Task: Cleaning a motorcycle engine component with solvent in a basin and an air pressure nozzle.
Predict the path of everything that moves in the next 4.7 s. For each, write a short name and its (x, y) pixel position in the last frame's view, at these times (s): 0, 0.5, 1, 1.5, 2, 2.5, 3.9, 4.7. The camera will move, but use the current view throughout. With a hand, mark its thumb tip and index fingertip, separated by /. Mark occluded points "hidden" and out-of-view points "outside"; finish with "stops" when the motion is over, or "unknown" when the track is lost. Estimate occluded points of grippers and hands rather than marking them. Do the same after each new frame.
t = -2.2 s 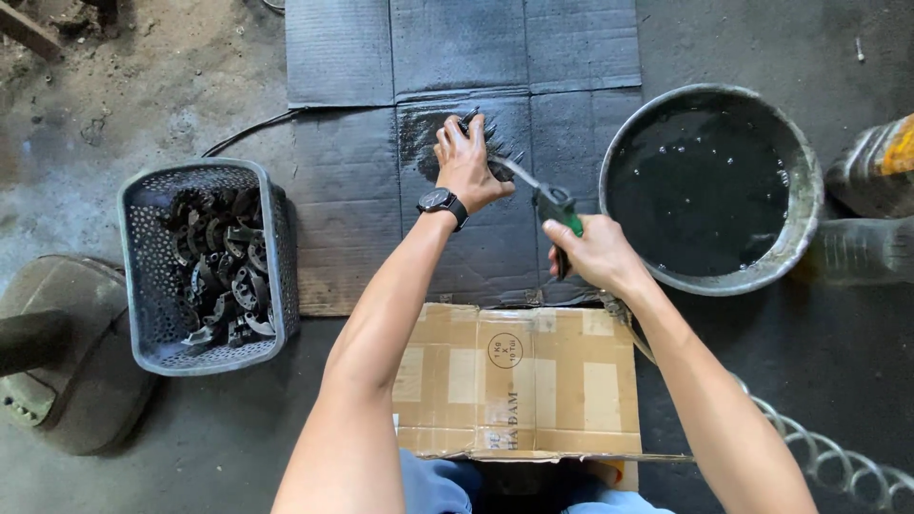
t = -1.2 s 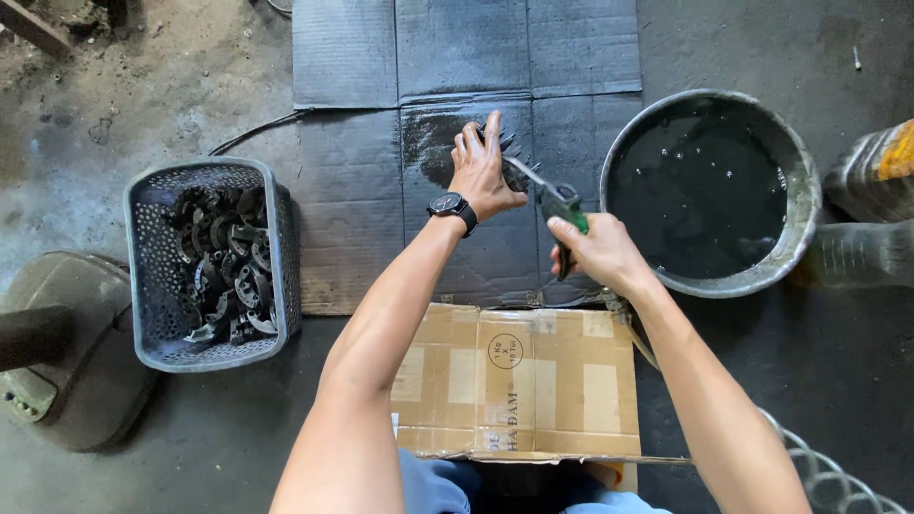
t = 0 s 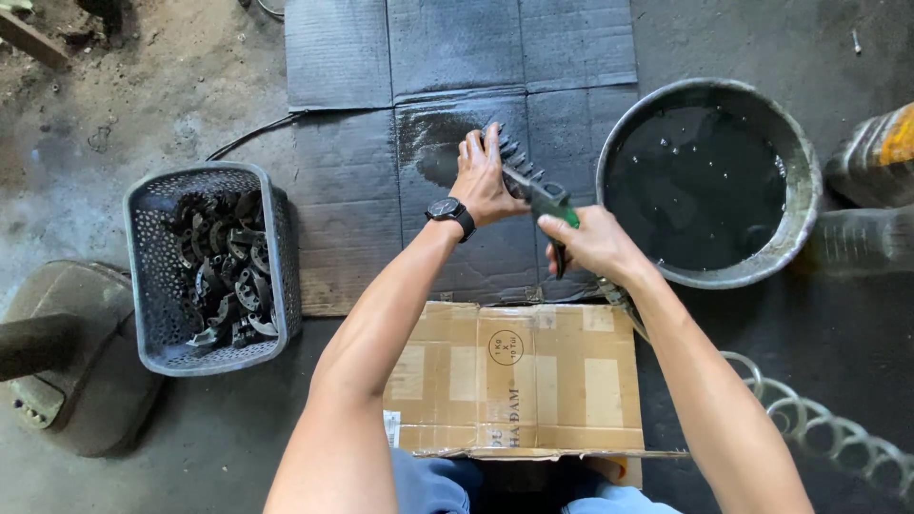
stack of dark metal clutch shoes: (510, 160) (493, 158) (479, 156) (469, 146) (471, 144) (487, 159) (463, 155) (465, 155)
green and black air blow gun with coiled hose: (553, 206) (574, 202) (579, 220) (561, 236) (559, 229) (531, 227) (548, 230) (573, 214)
left hand: (527, 206)/(490, 121) (504, 196)/(470, 118) (496, 173)/(458, 123) (491, 163)/(445, 122) (492, 159)/(446, 128) (503, 149)/(455, 137) (475, 120)/(467, 141) (480, 143)/(450, 128)
right hand: (547, 215)/(552, 240) (558, 223)/(563, 248) (564, 240)/(573, 255) (554, 255)/(574, 259) (546, 250)/(570, 254) (528, 238)/(556, 243) (543, 239)/(567, 243) (555, 234)/(568, 235)

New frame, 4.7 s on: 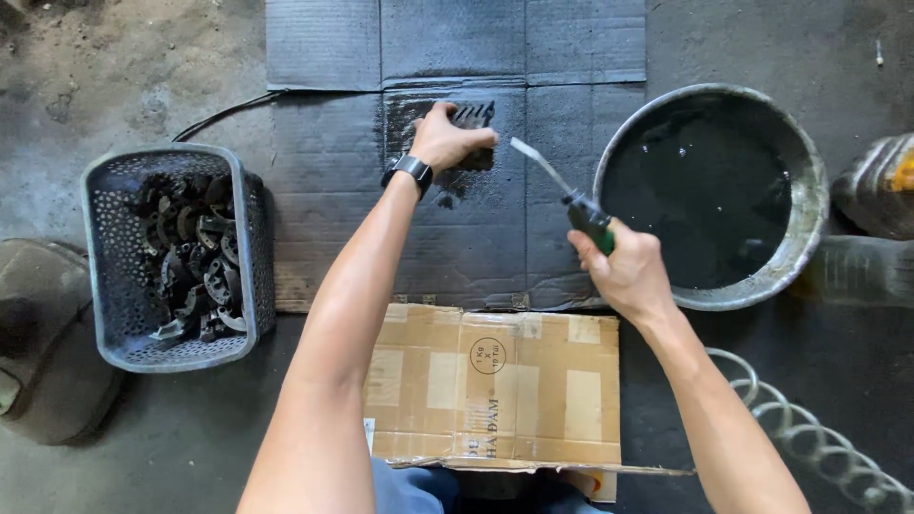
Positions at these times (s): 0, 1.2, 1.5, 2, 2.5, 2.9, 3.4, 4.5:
stack of dark metal clutch shoes: (473, 143) (472, 168) (471, 150) (469, 131) (475, 135) (526, 128) (634, 168) (659, 215)
green and black air blow gun with coiled hose: (587, 217) (557, 216) (558, 219) (552, 231) (571, 218) (581, 329) (681, 382) (681, 382)
clear plastic solvent bottle with green cap: (863, 271) (863, 271) (863, 271) (863, 271) (863, 271) (863, 271) (874, 270) outside
left hand: (490, 132)/(458, 112) (488, 162)/(486, 136) (481, 137)/(483, 131) (463, 115)/(470, 118) (476, 116)/(475, 117) (549, 119)/(525, 77) (658, 203)/(626, 132) (662, 259)/(656, 164)
right hand: (568, 239)/(580, 241) (551, 233)/(570, 237) (550, 240)/(570, 251) (546, 247)/(569, 254) (561, 241)/(576, 243) (598, 352)/(606, 324) (826, 276)/(890, 278) (878, 297)/(870, 264)

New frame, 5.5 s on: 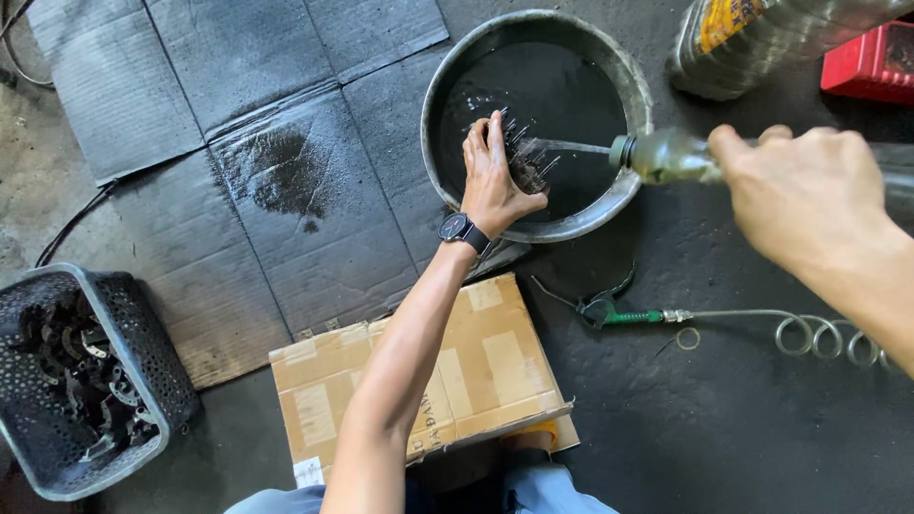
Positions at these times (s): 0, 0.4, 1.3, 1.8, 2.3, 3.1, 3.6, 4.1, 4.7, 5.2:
stack of dark metal clutch shoes: (524, 160) (526, 154) (542, 156) (544, 151) (521, 144) (512, 164) (517, 155) (506, 138) (524, 139) (540, 97)
clear plastic solvent bottle with green cap: (793, 168) (787, 187) (774, 178) (789, 190) (782, 200) (802, 204) (803, 209) (797, 221) (742, 238) (722, 95)
left hand: (542, 198)/(494, 110) (541, 194)/(491, 109) (558, 199)/(510, 109) (565, 188)/(515, 110) (547, 178)/(492, 107) (523, 146)/(514, 131) (512, 157)/(522, 144) (528, 126)/(489, 117) (522, 102)/(521, 119) (571, 128)/(519, 51)
right hand: (741, 171)/(733, 157) (746, 186)/(733, 171) (714, 170)/(713, 153) (731, 182)/(725, 166) (721, 197)/(708, 174) (726, 197)/(717, 179) (727, 200)/(720, 182) (725, 218)/(715, 189) (686, 242)/(687, 207) (680, 108)/(709, 88)

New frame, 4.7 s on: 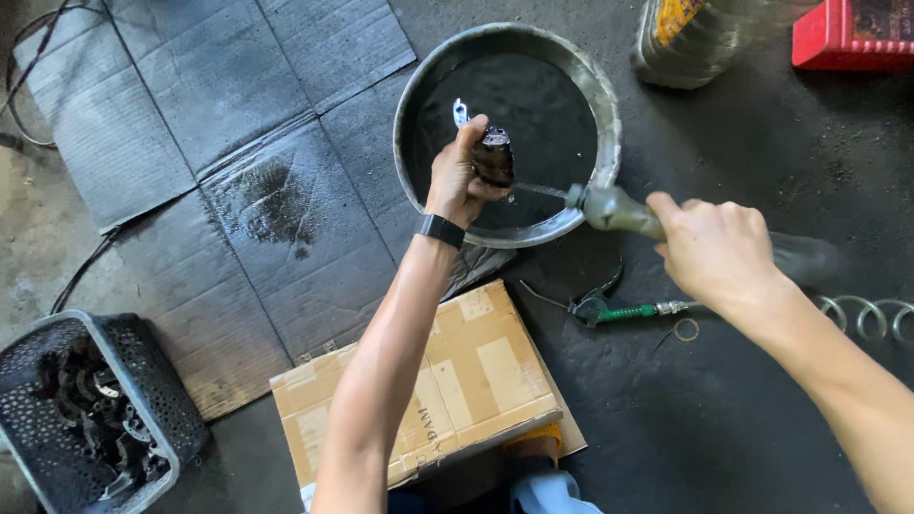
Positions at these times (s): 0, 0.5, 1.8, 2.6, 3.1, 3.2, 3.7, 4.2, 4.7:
stack of dark metal clutch shoes: (491, 154) (495, 114) (480, 76) (450, 70) (280, 171) (284, 181) (296, 182) (302, 186) (314, 185)
green and black air blow gun with coiled hose: (590, 307) (590, 307) (630, 310) (601, 315) (466, 234) (420, 240) (364, 226) (363, 206) (356, 207)
clear plastic solvent bottle with green cap: (707, 234) (683, 91) (687, 109) stops
left hand: (481, 120)/(488, 135) (529, 141)/(470, 73) (511, 109)/(439, 22) (479, 91)/(408, 42) (316, 188)/(237, 142) (315, 198)/(236, 153) (334, 206)/(255, 157) (342, 206)/(266, 155) (348, 210)/(274, 153)
right hand: (661, 241)/(658, 205) (647, 107)/(674, 83) (629, 336)/(638, 330) (601, 344)/(594, 314) (475, 264)/(476, 272) (429, 262)/(436, 271) (367, 244)/(403, 265) (364, 234)/(401, 256) (355, 228)/(392, 252)

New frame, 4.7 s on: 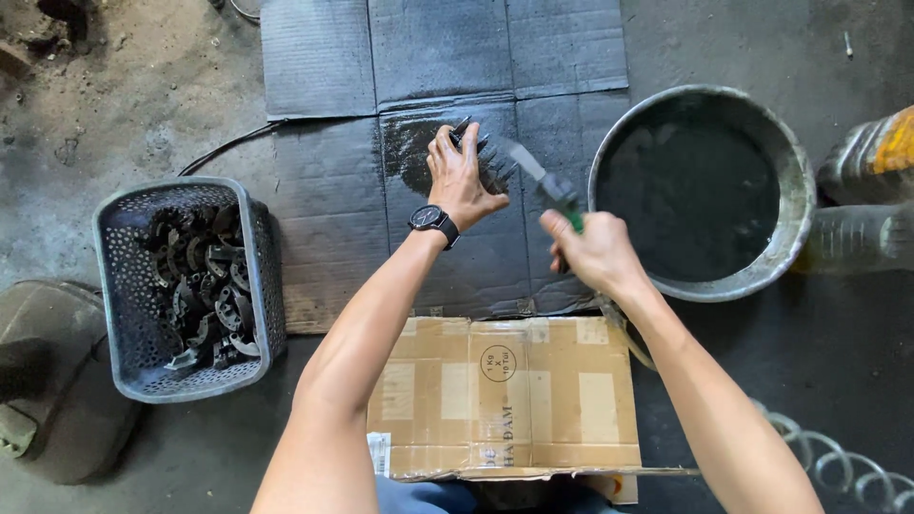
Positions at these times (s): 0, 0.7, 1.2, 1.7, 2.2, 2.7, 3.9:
stack of dark metal clutch shoes: (488, 161) (486, 164) (497, 167) (510, 168) (510, 166) (498, 163) (468, 148)
green and black air blow gun with coiled hose: (560, 201) (558, 214) (558, 198) (566, 188) (550, 204) (574, 199) (574, 232)
left hand: (504, 197)/(471, 118) (503, 202)/(472, 121) (511, 208)/(471, 119) (522, 212)/(484, 123) (525, 213)/(485, 124) (514, 203)/(472, 117) (482, 138)/(451, 116)
right hand: (539, 219)/(556, 253) (548, 226)/(561, 259) (542, 216)/(554, 251) (547, 203)/(558, 240) (544, 213)/(555, 246) (551, 228)/(564, 260) (559, 256)/(580, 261)

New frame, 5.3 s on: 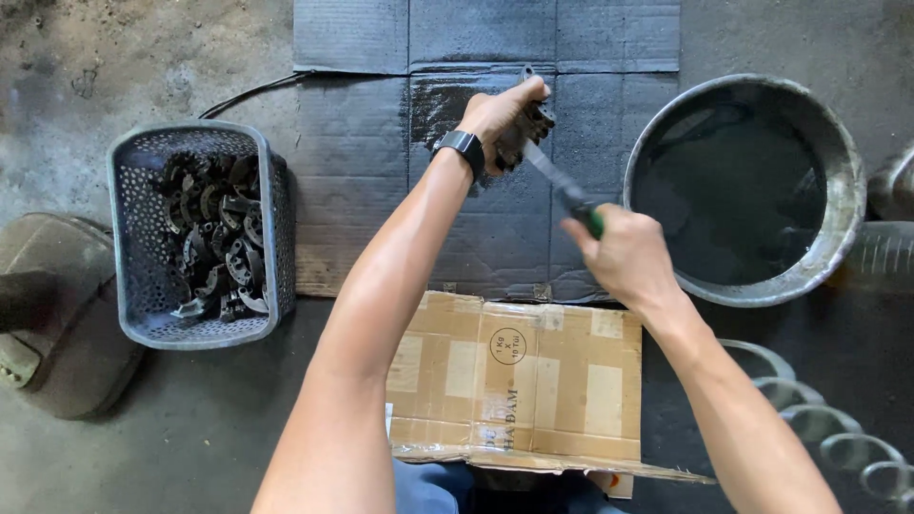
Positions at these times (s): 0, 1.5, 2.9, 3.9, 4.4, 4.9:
stack of dark metal clutch shoes: (524, 126) (498, 143) (498, 123) (504, 118) (507, 128) (498, 104)
green and black air blow gun with coiled hose: (580, 208) (616, 215) (598, 227) (586, 234) (604, 210) (586, 224)
left hand: (545, 89)/(533, 118) (517, 138)/(508, 107) (506, 105)/(503, 108) (502, 100)/(512, 106) (508, 111)/(509, 115) (494, 88)/(506, 91)
right hand: (565, 225)/(593, 237) (599, 234)/(616, 246) (581, 251)/(594, 257) (573, 254)/(594, 261) (583, 227)/(611, 239) (579, 246)/(595, 247)

